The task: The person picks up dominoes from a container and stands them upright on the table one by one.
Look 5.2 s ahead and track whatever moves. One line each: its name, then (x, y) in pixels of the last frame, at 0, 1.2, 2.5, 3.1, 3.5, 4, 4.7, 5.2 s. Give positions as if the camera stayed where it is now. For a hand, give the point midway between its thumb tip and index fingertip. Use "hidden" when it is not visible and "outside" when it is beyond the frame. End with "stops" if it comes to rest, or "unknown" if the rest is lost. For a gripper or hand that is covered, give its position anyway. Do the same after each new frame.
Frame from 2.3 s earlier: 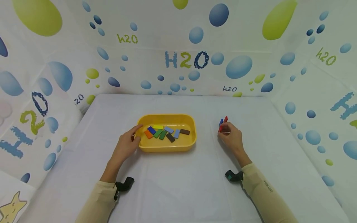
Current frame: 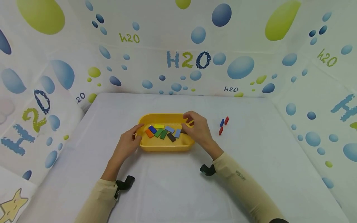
dark brown domino: (171, 137) (171, 137) (169, 134) (169, 132) (170, 131) (171, 127) (178, 125) (184, 124)
right hand: (178, 121) (164, 131) (165, 137) (164, 134) (164, 133) (164, 129) (170, 126) (176, 125)

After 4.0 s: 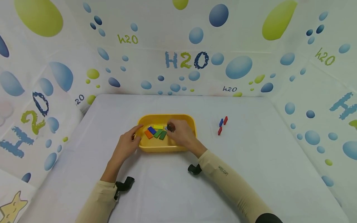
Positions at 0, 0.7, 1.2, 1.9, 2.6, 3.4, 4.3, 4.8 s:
dark brown domino: (170, 128) (177, 125) (183, 124) (194, 123) (205, 123) (219, 121) (230, 121) (228, 126)
right hand: (163, 129) (169, 127) (175, 125) (186, 124) (196, 122) (211, 121) (222, 121) (222, 125)

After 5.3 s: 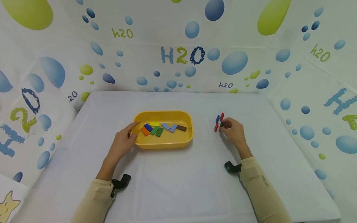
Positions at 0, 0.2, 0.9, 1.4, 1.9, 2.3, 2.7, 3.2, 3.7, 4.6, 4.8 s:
right hand: (217, 125) (217, 125) (217, 126) (222, 121) (224, 119) (224, 119) (226, 118) (208, 115) (188, 115) (170, 124) (171, 125)

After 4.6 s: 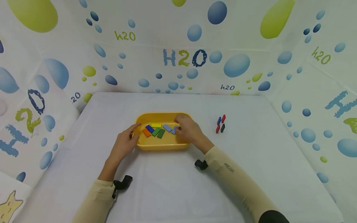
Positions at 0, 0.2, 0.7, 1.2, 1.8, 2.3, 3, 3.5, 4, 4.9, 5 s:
brown domino: hidden hidden hidden hidden (177, 126) (179, 121) (186, 118) (197, 115) (210, 112) (229, 108) (230, 108)
right hand: (172, 125) (172, 126) (174, 129) (174, 129) (172, 126) (173, 122) (178, 118) (189, 114) (203, 111) (221, 107) (222, 107)

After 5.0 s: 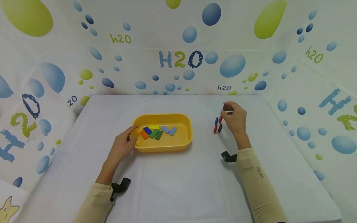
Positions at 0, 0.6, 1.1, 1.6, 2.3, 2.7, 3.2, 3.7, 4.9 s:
brown domino: (226, 108) (230, 110) (227, 116) (226, 118) stops
right hand: (219, 107) (223, 110) (222, 114) (222, 115) (222, 117) (222, 116) (222, 108) (207, 106) (169, 120)

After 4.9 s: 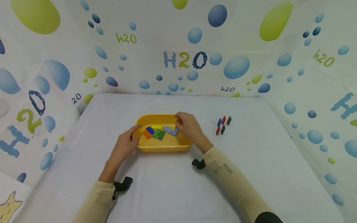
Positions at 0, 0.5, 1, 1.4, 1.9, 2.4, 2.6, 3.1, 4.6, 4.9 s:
light blue domino: (175, 132) (175, 132) (174, 133) (173, 133) (173, 130) hidden hidden hidden (175, 123) (177, 121)
right hand: (172, 120) (171, 123) (171, 127) (171, 129) (170, 130) (170, 130) (169, 129) (169, 128) (170, 123) (172, 122)

